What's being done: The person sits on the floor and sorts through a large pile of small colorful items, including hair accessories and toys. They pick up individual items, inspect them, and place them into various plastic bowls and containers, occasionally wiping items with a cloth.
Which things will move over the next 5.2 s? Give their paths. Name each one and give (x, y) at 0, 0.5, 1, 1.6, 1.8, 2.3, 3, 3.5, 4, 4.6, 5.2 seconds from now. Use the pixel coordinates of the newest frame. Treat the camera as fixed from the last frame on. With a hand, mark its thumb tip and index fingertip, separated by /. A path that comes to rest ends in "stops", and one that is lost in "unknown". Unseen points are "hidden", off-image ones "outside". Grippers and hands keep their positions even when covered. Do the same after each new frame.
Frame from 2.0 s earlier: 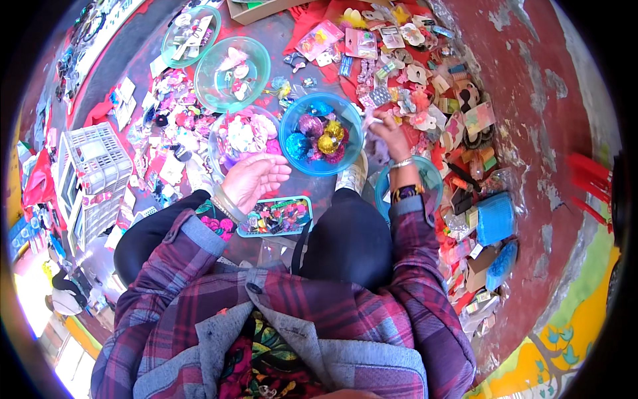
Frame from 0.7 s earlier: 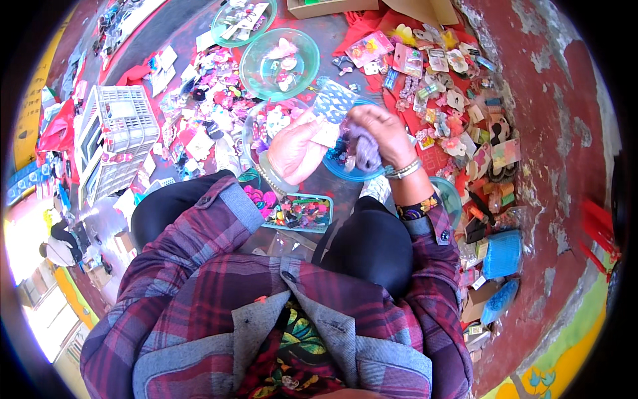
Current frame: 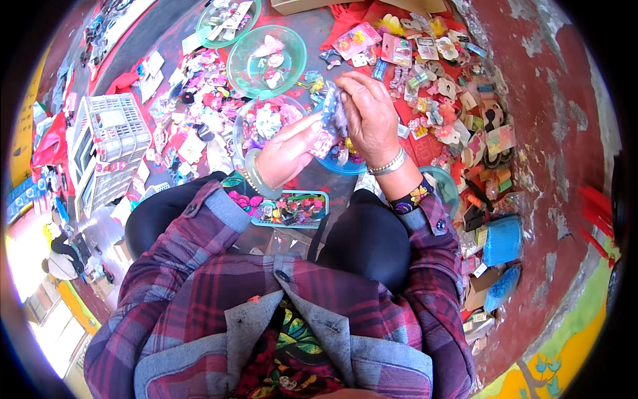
purple-grey wiping cloth: (341, 115) (401, 139) (399, 121) (405, 119) (408, 118) (415, 116) (368, 91) (405, 109) (406, 100) (362, 131) (391, 161)
card of blue and pink patterned hair clips: (327, 120) (244, 72) (220, 17) hidden hidden hidden hidden hidden hidden hidden hidden
strip of pink-and-white hair ties: (398, 80) (398, 80) (398, 80) (398, 80) (402, 74) (376, 82) (370, 83) (363, 83) (356, 114) (239, 92) hidden
left hand: (313, 131)/(326, 115) (230, 72)/(243, 68) (192, 32)/(201, 37) (305, 75)/(312, 78) (323, 96)/(331, 99) (329, 110)/(338, 114) (319, 116)/(327, 120) (326, 98)/(328, 84) (345, 102)/(361, 102) (239, 86)/(249, 78) (248, 119)/(251, 116)
right hand: (346, 95)/(345, 80) (402, 123)/(398, 126) (397, 99)/(399, 94) (396, 97)/(402, 93) (391, 91)/(397, 82) (414, 95)/(404, 91) (370, 78)/(370, 72) (387, 93)/(392, 91) (411, 78)/(401, 74) (367, 127)/(366, 116) (390, 135)/(392, 141)

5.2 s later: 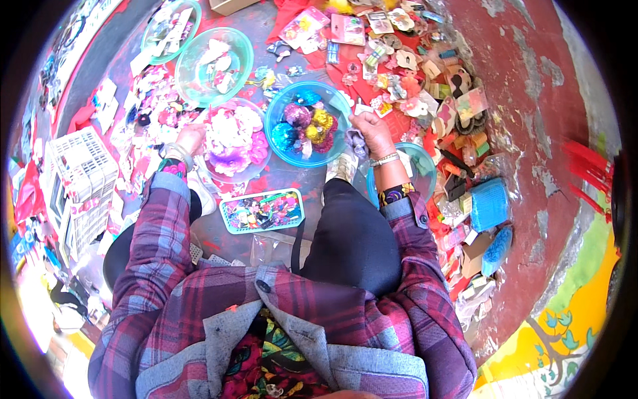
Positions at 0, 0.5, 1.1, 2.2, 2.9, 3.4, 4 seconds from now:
purple-grey wiping cloth: (356, 146) (380, 136) (403, 126) (252, 279) (371, 283) (271, 208) (262, 207)
small packet of multicolored bands: (382, 105) (385, 83) (391, 96) (184, 229) (384, 215) (238, 143) (237, 140)
translucent blue plastic bowl: hidden hidden hidden (122, 264) (122, 264) (131, 251) (133, 241)
left hand: (204, 130)/(206, 126) (227, 117)/(232, 112) (236, 121)/(240, 116) (202, 244)/(199, 211) (97, 278)/(98, 270) (142, 272)/(145, 271) (144, 245)/(142, 243)
right hand: (350, 119)/(354, 124) (375, 102)/(377, 88) (406, 106)/(401, 98) (204, 258)/(181, 215) (393, 280)/(373, 241) (244, 179)/(235, 162) (230, 174)/(231, 162)

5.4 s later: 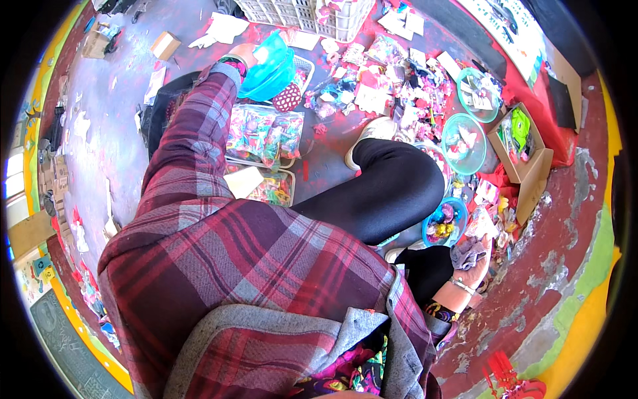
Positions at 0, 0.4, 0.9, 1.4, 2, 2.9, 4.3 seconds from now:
purple-grey wiping cloth: (467, 253) (466, 249) (527, 256) (451, 308) (428, 313) (361, 332) (408, 311)
small packet of multicolored bands: (481, 224) (481, 218) (480, 237) (479, 257) (479, 245) (453, 258) (420, 285)
translucent blue plastic bowl: (265, 62) (316, 18) (511, 146) (500, 259) (492, 246) (469, 256) (425, 289)
teal plastic bowl of white cards: hidden hidden hidden (453, 328) (430, 295) (387, 323) (397, 326)
left hand: (257, 60)/(255, 48) (294, 53)/(300, 43) (474, 163)/(483, 164) (484, 266)/(490, 271) (482, 257)/(484, 262) (465, 264)/(467, 268) (461, 250)/(465, 252)
right hand: (490, 237)/(483, 228) (487, 234)/(481, 229) (549, 243)/(549, 230) (477, 301)/(470, 294) (440, 312)/(436, 308) (374, 326)/(366, 327) (415, 305)/(415, 309)

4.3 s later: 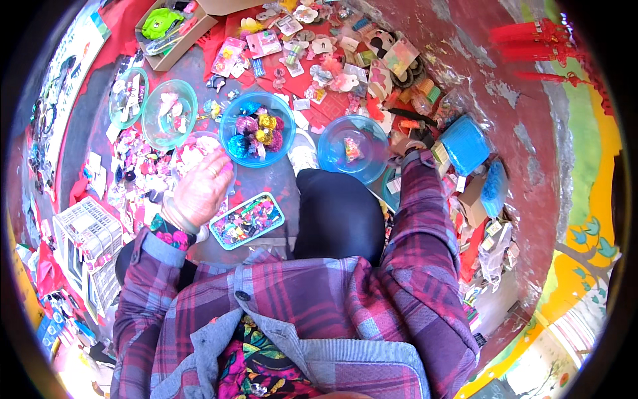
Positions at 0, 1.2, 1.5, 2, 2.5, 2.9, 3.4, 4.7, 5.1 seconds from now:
purple-grey wiping cloth: (396, 162) (385, 184) (403, 133) (391, 110) (403, 119) (412, 126) (424, 135) hidden (392, 181)
orange-pink tube of hair bands: (410, 124) (369, 146) (348, 162) stops
clear bag of pinkish hair bands: hidden (421, 106) (421, 106) (421, 106) (423, 109) (419, 107) (437, 114) (343, 147) (343, 147)
left hand: (224, 182)/(229, 169) (219, 187)/(223, 177) (222, 185)/(226, 176) (229, 184)/(233, 174) (227, 185)/(231, 176) (231, 188)/(235, 178) (228, 185)/(233, 175) (218, 192)/(221, 180) (213, 195)/(219, 182)
right hand: (388, 153)/(398, 148) (380, 162)/(376, 154) (405, 121)/(405, 119) (399, 103)/(398, 103) (416, 112)/(424, 109) (417, 114)/(422, 113) (436, 123)/(437, 125) (414, 130)/(418, 128) (386, 157)/(386, 153)

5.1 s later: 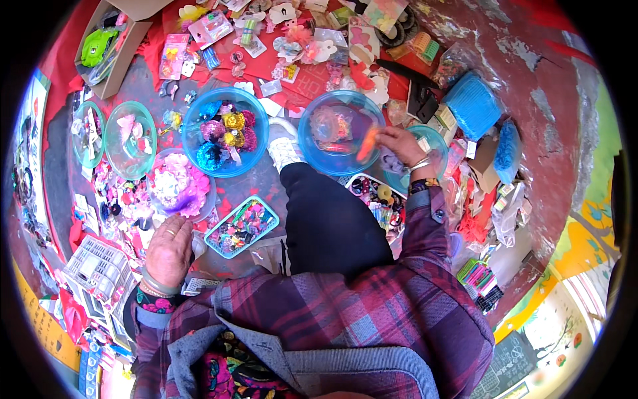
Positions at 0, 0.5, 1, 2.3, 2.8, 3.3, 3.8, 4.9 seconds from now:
purple-grey wiping cloth: (392, 162) hidden hidden (360, 65) (329, 70) (321, 78) (255, 101) (116, 137)
bright orange tube of hair bands: (368, 143) (331, 148) stops
clear packet of peach hair bands: hidden (398, 120) (405, 115) (332, 153) stops
white scalloped hair clip card: hidden hidden hidden hidden (308, 53) (303, 53) (222, 93) (91, 146)
card of red and blue hair clips: hidden hidden hidden (355, 32) (339, 35) stops
left hand: (187, 239)/(188, 223) (186, 240)/(187, 225) (185, 245)/(185, 230) (186, 248)/(185, 234) (184, 249)/(184, 235) (183, 254)/(181, 240) (185, 272)/(183, 253) (185, 291)/(177, 273)
right hand: (382, 133)/(381, 127) (390, 126)/(394, 118) (428, 118)/(424, 111) (355, 53)/(362, 52) (321, 52)/(319, 52) (315, 58)/(314, 55) (236, 91)/(240, 89) (100, 142)/(107, 135)

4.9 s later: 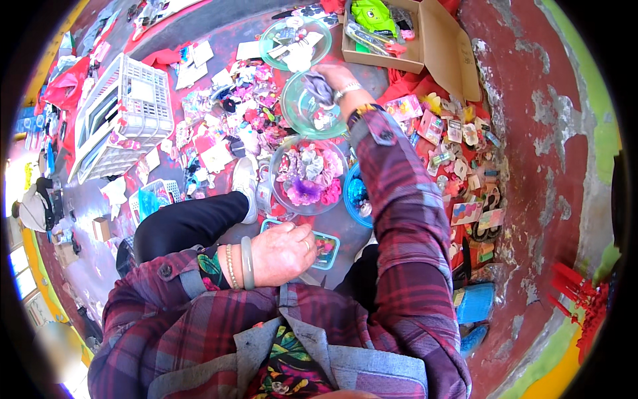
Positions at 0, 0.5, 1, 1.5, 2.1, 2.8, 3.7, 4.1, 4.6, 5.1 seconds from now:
purple-grey wiping cloth: (319, 87) (406, 169) (456, 238) (449, 222) (449, 243) hidden (447, 275) (437, 251) (423, 222) (429, 231)
card of red and blue hair clips: (467, 212) (467, 212) (471, 220) (463, 205) (468, 265) stops
red-orange tube of hair bands: hidden hidden hidden hidden (462, 221) hidden (457, 254) (434, 263) (425, 243) hidden
clear packet of pastel hair ties: hidden hidden (467, 215) (467, 215) (467, 215) (467, 215) (467, 215) (467, 215) (456, 207) (455, 219)
left hand: (301, 264)/(311, 247) (306, 255)/(320, 243) (332, 248)/(342, 238) (335, 245)/(342, 237) (338, 245)/(344, 236) (337, 242)/(346, 233) (331, 238)/(339, 228) (323, 240)/(332, 231) (319, 241)/(327, 231) (316, 240)/(326, 230)
right hand: (311, 71)/(312, 73) (409, 148)/(402, 145) (464, 232)/(460, 234) (459, 215)/(454, 214) (457, 234)/(461, 229) (458, 214)/(462, 205) (453, 257)/(466, 250) (434, 261)/(443, 266) (433, 202)/(439, 209) (437, 219)/(434, 223)

